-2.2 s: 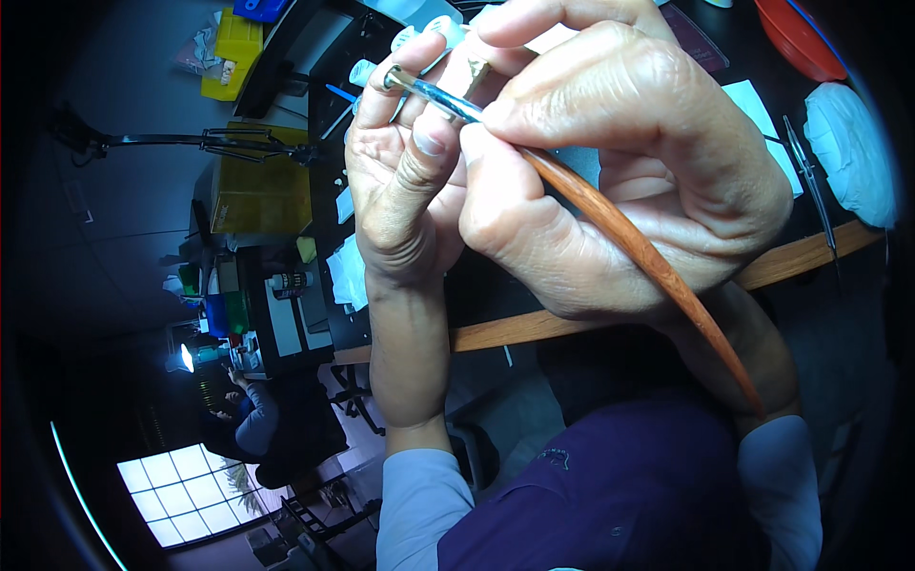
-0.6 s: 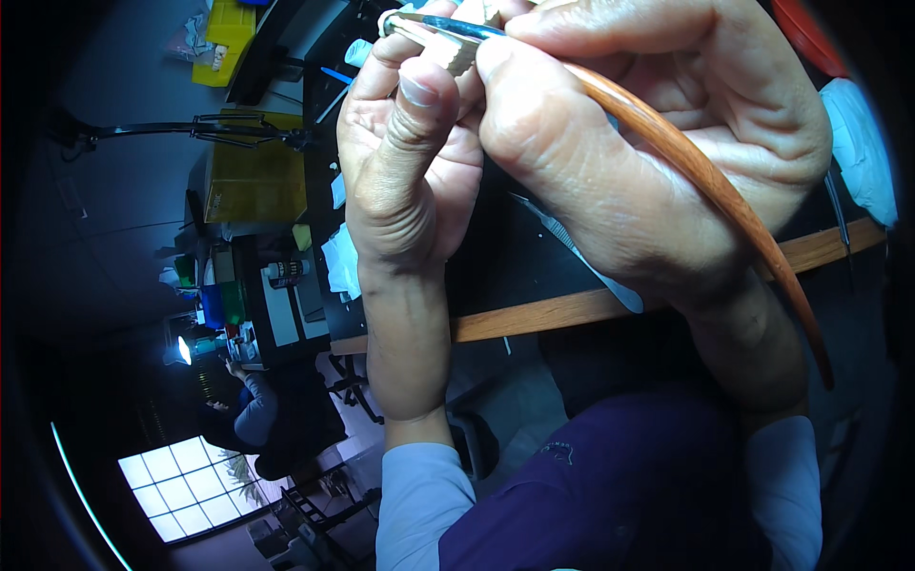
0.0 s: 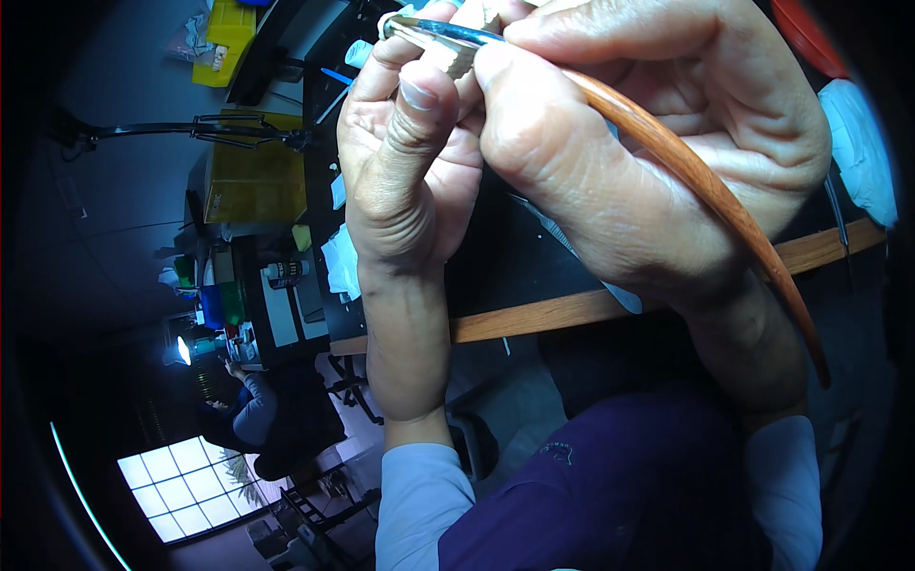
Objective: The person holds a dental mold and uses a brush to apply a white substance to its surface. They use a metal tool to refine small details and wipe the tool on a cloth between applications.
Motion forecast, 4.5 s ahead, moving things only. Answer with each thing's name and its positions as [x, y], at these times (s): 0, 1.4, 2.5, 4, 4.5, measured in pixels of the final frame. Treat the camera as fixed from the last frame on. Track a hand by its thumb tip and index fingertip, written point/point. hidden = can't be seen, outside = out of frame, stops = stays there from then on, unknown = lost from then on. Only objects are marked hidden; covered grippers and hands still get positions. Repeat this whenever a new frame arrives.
small white dental stand with crown on peg: [455, 53] [458, 53] [458, 52] [495, 57] [522, 57]
left hand: [388, 66]/[439, 15] [354, 168]/[360, 84] [321, 148]/[370, 77] [464, 84]/[461, 26] [500, 81]/[492, 5]

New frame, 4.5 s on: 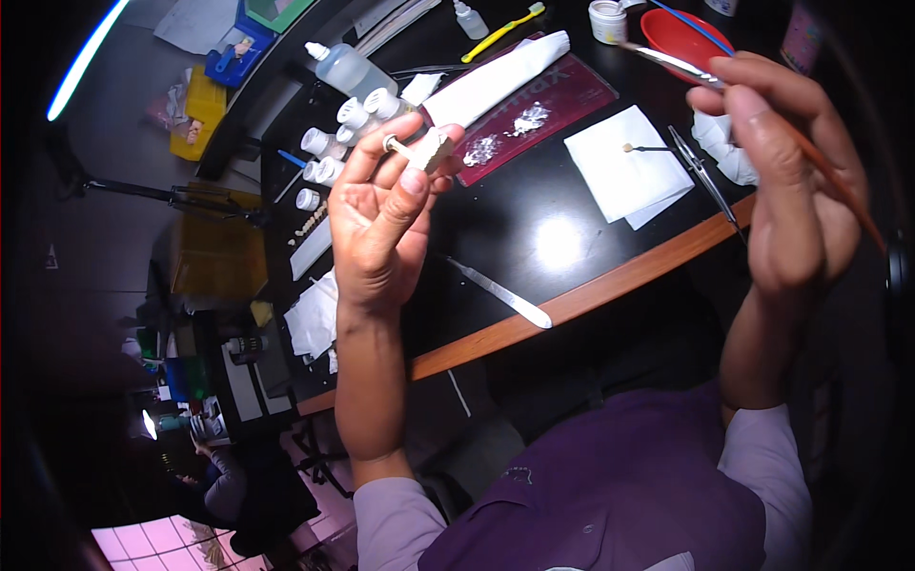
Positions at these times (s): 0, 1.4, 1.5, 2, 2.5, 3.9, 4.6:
fine brush with wooden handle: [776, 120] [543, 123] [544, 131] [549, 126] [546, 125] [541, 130] [541, 132]
left hand: [413, 172]/[410, 111] [395, 173]/[406, 130] [402, 179]/[409, 131] [403, 173]/[407, 128] [402, 172]/[409, 127] [396, 184]/[405, 133] [397, 184]/[404, 136]
right hand: [762, 111]/[737, 65] [482, 187]/[463, 163] [471, 185]/[451, 161] [488, 186]/[472, 163] [488, 188]/[473, 165] [477, 189]/[468, 167] [465, 184]/[457, 164]

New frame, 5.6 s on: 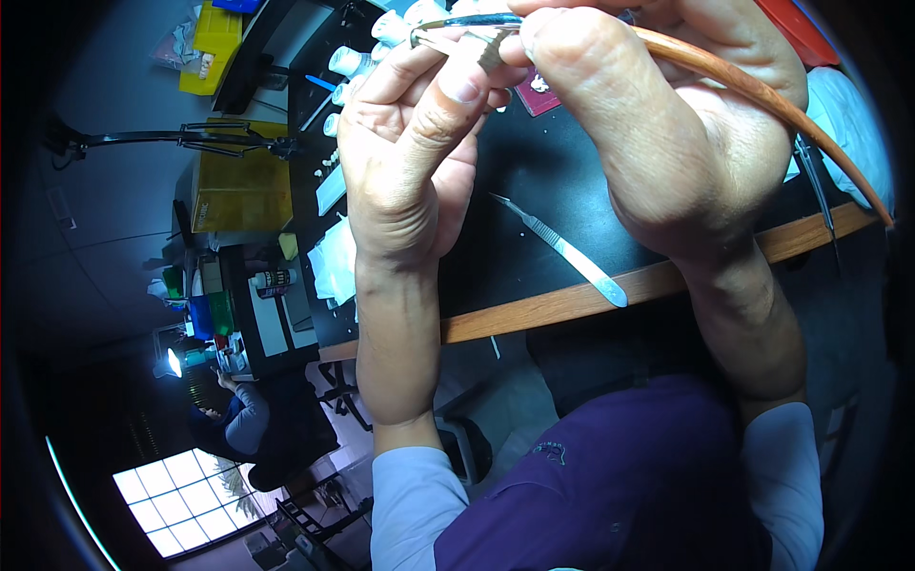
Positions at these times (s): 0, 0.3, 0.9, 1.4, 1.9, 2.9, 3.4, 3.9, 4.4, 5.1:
fine brush with wooden handle: [683, 53] [683, 53] [705, 56] [719, 58] [718, 59] [688, 106] [650, 156] [721, 64] [696, 55] [695, 52]
left hand: [449, 93]/[464, 35] [445, 93]/[460, 34] [401, 87]/[438, 29] [407, 80]/[473, 23] [416, 78]/[471, 25] [418, 102]/[454, 34] [411, 92]/[450, 25] [451, 77]/[472, 20] [457, 78]/[474, 30] [460, 80]/[475, 31]
right hand: [548, 103]/[551, 70] [546, 101]/[549, 68] [549, 106]/[554, 76] [558, 108]/[565, 78] [553, 96]/[559, 70] [556, 119]/[563, 103] [573, 104]/[578, 92] [542, 76]/[549, 63] [552, 48]/[552, 27] [578, 47]/[571, 21]

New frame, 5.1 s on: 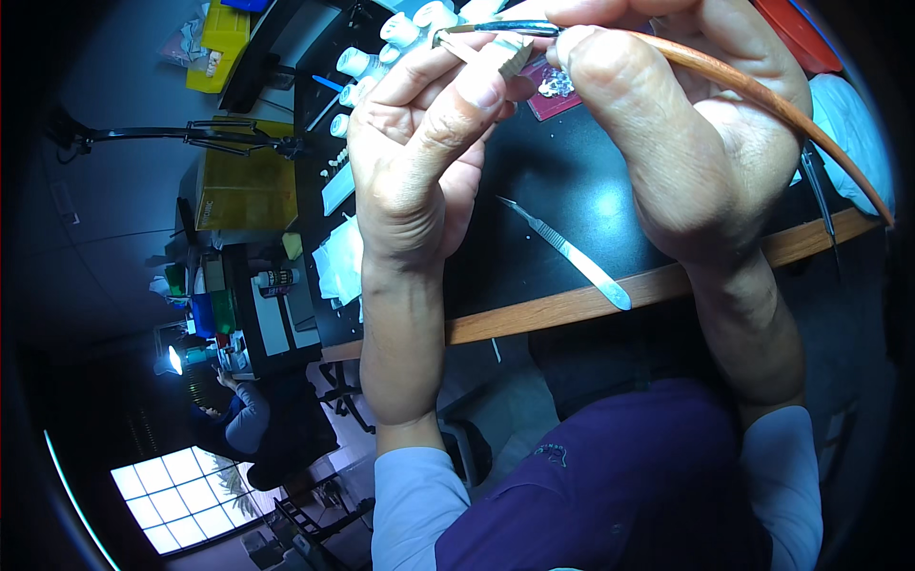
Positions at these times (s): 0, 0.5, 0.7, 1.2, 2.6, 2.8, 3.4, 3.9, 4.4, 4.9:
fine brush with wooden handle: [698, 61] [693, 61] [696, 61] [707, 68] [772, 155] [738, 297] [847, 274] [814, 228] [745, 207] [819, 203]
small white dental stand with crown on peg: [503, 54] [501, 55] [503, 54] [504, 55] [511, 86] [538, 87] [572, 122] [598, 144] [606, 153] [600, 159]
left hand: [471, 85]/[485, 36] [466, 92]/[483, 41] [466, 92]/[482, 42] [463, 94]/[481, 40] [525, 130]/[475, 25] [561, 138]/[496, 26] [607, 163]/[558, 62] [637, 170]/[592, 110] [612, 162]/[564, 140] [594, 157]/[552, 143]
right hand: [586, 56]/[580, 30] [590, 58]/[581, 29] [591, 57]/[578, 26] [603, 65]/[584, 28] [681, 160]/[664, 115] [638, 238]/[635, 216] [805, 234]/[805, 205] [771, 183]/[769, 154] [738, 169]/[725, 146] [798, 146]/[809, 134]

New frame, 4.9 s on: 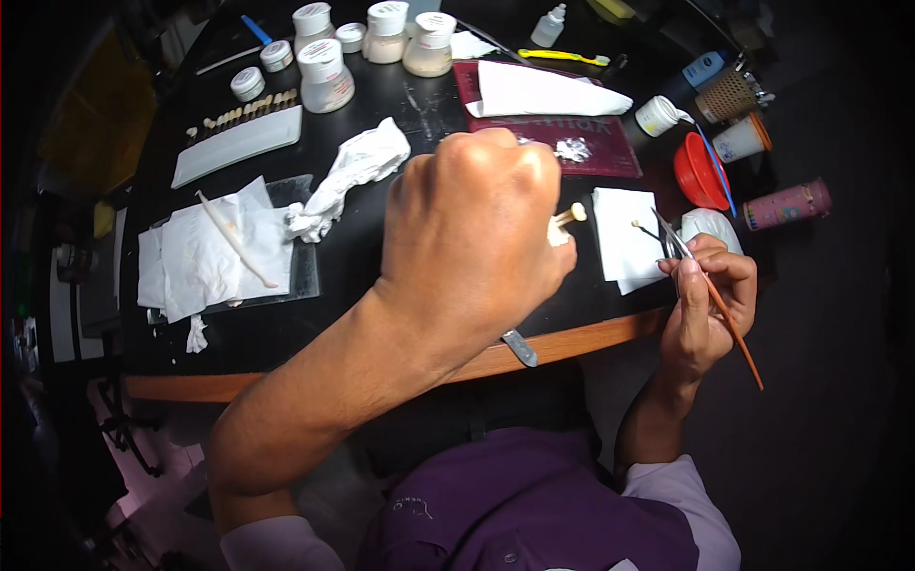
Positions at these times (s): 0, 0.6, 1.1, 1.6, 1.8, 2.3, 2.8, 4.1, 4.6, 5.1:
fine brush with wooden handle: [715, 295] [752, 192] [716, 195] [724, 197] stops
small white dental stand with crown on peg: [556, 231] [553, 229] [555, 225] [559, 226] [561, 233] [569, 222] [586, 219] [595, 237] [601, 245] [605, 251]
left hand: [545, 227]/[519, 202] [565, 236]/[534, 206] [564, 233]/[533, 198] [564, 229]/[525, 202] [563, 233]/[524, 205] [578, 236]/[540, 197] [607, 244]/[568, 198] [608, 273]/[572, 213] [618, 282]/[591, 226] [615, 285]/[590, 234]
right hand: [693, 258]/[706, 253] [738, 177]/[739, 163] [737, 190]/[724, 162] [598, 237]/[572, 228] [596, 239]/[571, 225] [613, 211]/[583, 204] [635, 206]/[602, 202] [627, 208]/[586, 189] [629, 217]/[601, 200] [634, 223]/[603, 204]

